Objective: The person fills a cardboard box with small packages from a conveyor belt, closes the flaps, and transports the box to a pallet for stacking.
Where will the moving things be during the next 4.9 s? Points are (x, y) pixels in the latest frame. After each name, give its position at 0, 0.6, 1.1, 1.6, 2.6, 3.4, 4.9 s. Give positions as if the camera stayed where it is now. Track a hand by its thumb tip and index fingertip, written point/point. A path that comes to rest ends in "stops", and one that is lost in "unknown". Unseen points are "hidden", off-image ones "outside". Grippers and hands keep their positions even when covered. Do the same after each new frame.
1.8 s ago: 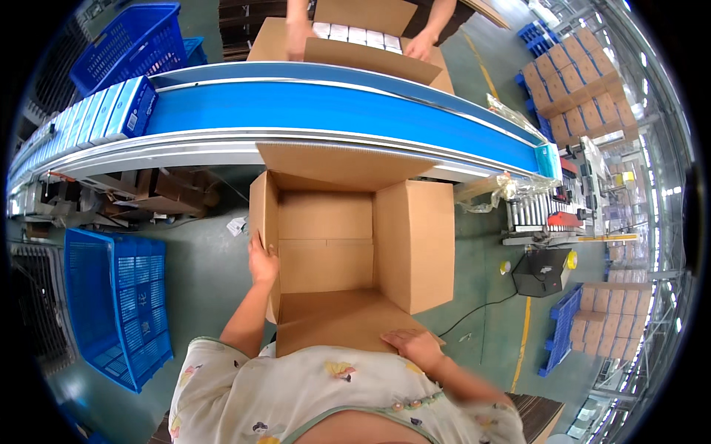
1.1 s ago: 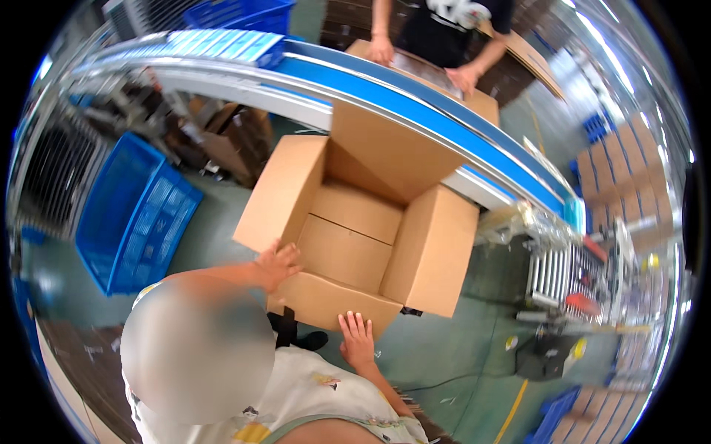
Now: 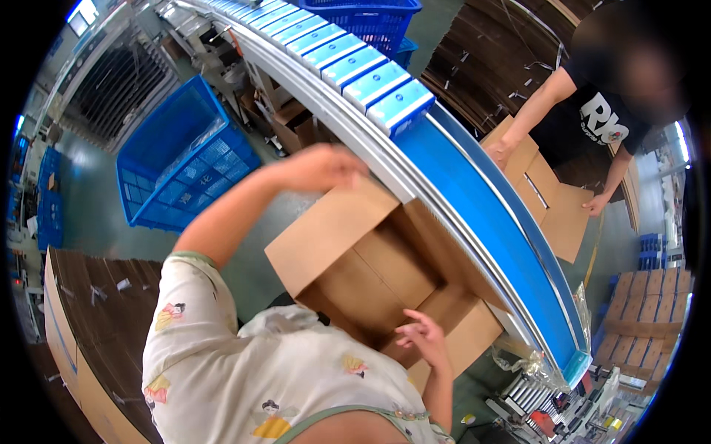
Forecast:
row of five blue tissue packs: (353, 67) (365, 84) (461, 168) (495, 206) (352, 315) stops
row of five blue tissue packs: (272, 19) (272, 19) (272, 19) (272, 19) (272, 19) (369, 83) (383, 312)
left hand: (354, 184)/(364, 170) (340, 50)/(327, 39) (423, 141)/(416, 93) (446, 157)/(443, 87) (372, 308)/(370, 295) (345, 50)/(330, 36) (361, 293)/(346, 261)
right hand: (407, 329)/(406, 314) (475, 212)/(482, 199) (493, 224)/(518, 219) (540, 256)/(568, 246) (365, 330)/(370, 311) (410, 325)/(415, 315) (396, 341)/(429, 334)

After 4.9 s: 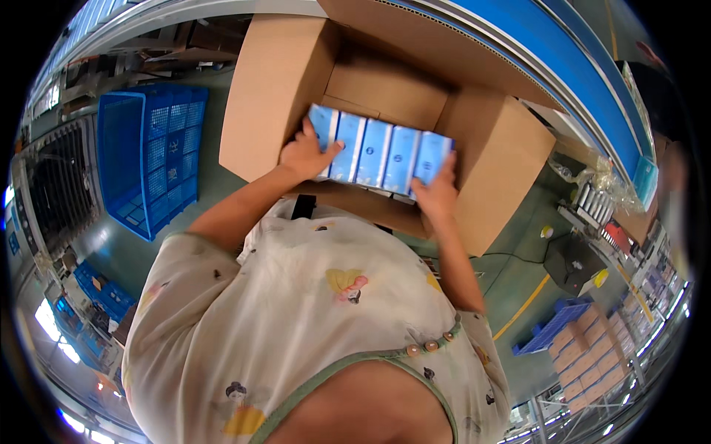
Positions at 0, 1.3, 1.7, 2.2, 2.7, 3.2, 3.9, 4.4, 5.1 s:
row of five blue tissue packs: (375, 153) (370, 139) stops
row of five blue tissue packs: hidden outside outside outside (432, 111) (382, 113) (380, 106) stops
row of five blue tissue packs: hidden (103, 9) (103, 9) (103, 9) (103, 9) (103, 9) (103, 9) outside outside
left hand: (338, 145)/(303, 119) outside outside outside (290, 100)/outside (359, 89)/(321, 64) (298, 13)/(316, 26) outside outside
right hand: (416, 180)/(454, 156) (405, 143)/(406, 132) (469, 115)/(469, 94) outside (542, 180)/(595, 152) (423, 113)/(453, 113) (420, 98)/(423, 78) (416, 134)/(428, 107) outside

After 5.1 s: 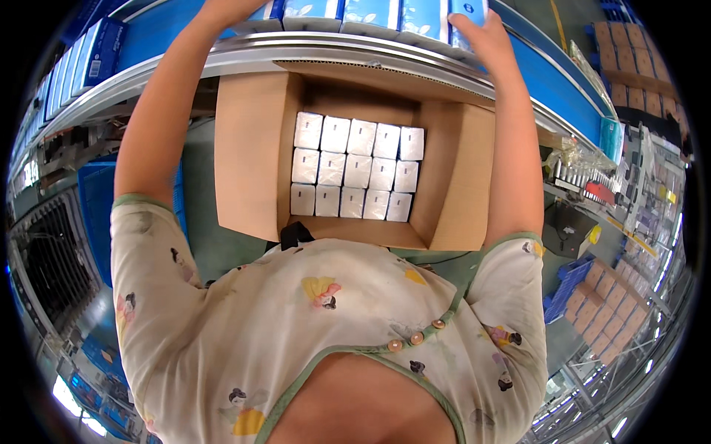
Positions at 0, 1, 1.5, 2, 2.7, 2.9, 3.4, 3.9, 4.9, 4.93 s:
row of five blue tissue packs: (372, 13) (368, 111) (363, 126) (365, 104) stops
row of five blue tissue packs: (76, 67) (76, 67) (76, 67) (76, 67) (196, 5) (251, 3) outside (365, 222) (356, 221) (356, 221)
row of five blue tissue packs: hidden hidden hidden hidden (65, 82) (65, 82) (65, 82) (75, 71) (102, 45) (103, 45)
left hand: outside (327, 116)/(296, 97) (350, 88)/(348, 81) (352, 122)/(354, 98) (100, 43)/(81, 50) (128, 21)/(117, 20) outside (320, 205)/(298, 178) (79, 72)/(75, 79) (78, 71)/(73, 78)
right hand: (448, 18)/(458, 15) (411, 133)/(436, 112) (372, 105)/(380, 90) (386, 116)/(394, 87) (365, 121)/(361, 104) (365, 54)/(363, 35) outside (415, 212)/(419, 211) (386, 174)/(385, 165) (384, 175)/(383, 166)

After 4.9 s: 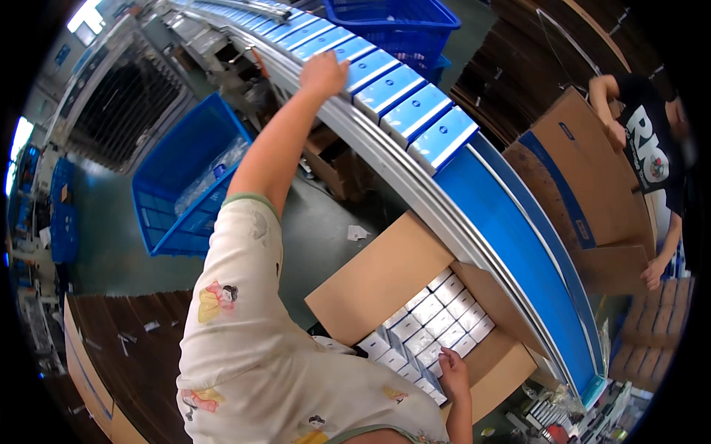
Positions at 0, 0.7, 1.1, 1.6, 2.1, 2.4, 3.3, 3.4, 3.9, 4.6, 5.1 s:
row of five blue tissue packs: (370, 70) (523, 216) (460, 378) (428, 346) (425, 354) stops
row of five blue tissue packs: (267, 23) (267, 23) (267, 23) (267, 23) (267, 23) (370, 79) (561, 273) (566, 340) (448, 336) stops
left hand: (351, 63)/(336, 57) (493, 186)/(478, 146) (425, 354)/(435, 290) (424, 313)/(412, 305) (430, 234)/(434, 234) (336, 53)/(321, 49) (510, 215)/(497, 149) (509, 271)/(504, 184) (442, 297)/(425, 284) (433, 170)/(427, 162) (339, 45)/(330, 45)
right hand: (441, 359)/(442, 352) (552, 254)/(559, 254) (484, 399)/(506, 388) (464, 344)/(465, 346) (444, 345)/(444, 342) (454, 350)/(466, 337) (577, 284)/(585, 278) (582, 338)/(600, 325) (472, 335)/(477, 338) (464, 324)/(466, 319) (462, 355)/(466, 348)

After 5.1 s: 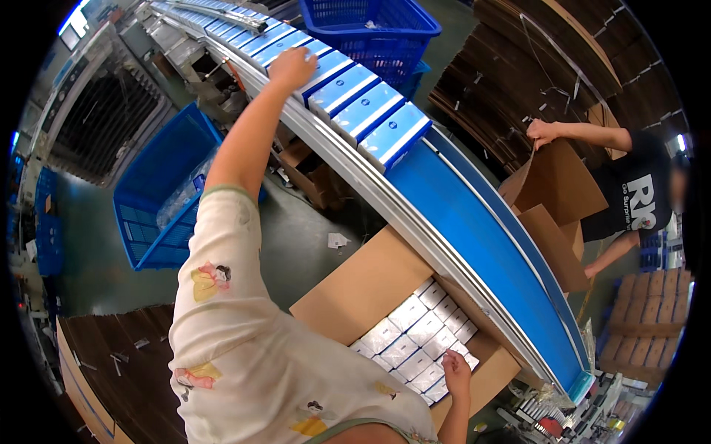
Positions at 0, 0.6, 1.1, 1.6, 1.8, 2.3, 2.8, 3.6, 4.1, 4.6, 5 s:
brown cardboard box: (420, 339) (420, 339) (420, 339) (420, 339) (420, 339) (420, 339) (420, 339) (419, 350) (418, 358) (423, 345) (408, 333)
row of five blue tissue packs: (342, 89) (493, 225) (528, 357) (465, 356) (465, 345) (477, 350) (470, 343) (459, 345) (459, 345) hidden hidden
left hand: (317, 60)/(308, 59) (443, 204)/(443, 146) (471, 292)/(478, 212) (427, 331)/(452, 299) (411, 336)/(450, 313) (440, 315)/(451, 299) (446, 300)/(452, 286) (320, 374)/(317, 365) (474, 334)/(497, 321) (394, 355)/(418, 328) (398, 333)/(407, 310)
right hand: (446, 359)/(449, 353) (512, 264)/(530, 260) (543, 355)/(573, 347) (461, 363)/(496, 348) (439, 363)/(468, 329) (482, 379)/(491, 372) (432, 425)/(432, 420) (395, 427)/(388, 423) (378, 390)/(403, 375) (464, 411)/(471, 411) (399, 381)/(427, 370)

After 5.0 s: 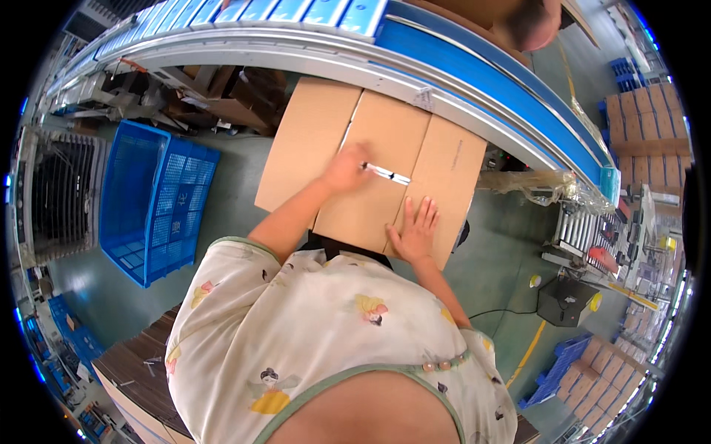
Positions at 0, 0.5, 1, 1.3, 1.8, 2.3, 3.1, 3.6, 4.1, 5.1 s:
brown cardboard box: (378, 172) (392, 180) (404, 179) (405, 183) (437, 216) (404, 216) (429, 223) (528, 279) (577, 253) (603, 209)
left hand: (363, 173)/(359, 146) (331, 198)/(330, 162) (372, 202)/(377, 174) (343, 185)/(339, 183) (436, 261)/(436, 275) (372, 168)/(359, 163) (408, 155)/(389, 158) (543, 223)/(526, 219) (587, 204)/(575, 203) (602, 196)/(597, 182)
right hand: (395, 225)/(415, 198) (392, 227)/(410, 202) (395, 205)/(412, 188) (396, 207)/(414, 189) (457, 231)/(462, 210) (494, 236)/(497, 231) (479, 261)/(465, 255) (546, 318)/(539, 309) (589, 286)/(582, 279) (612, 219)/(616, 211)

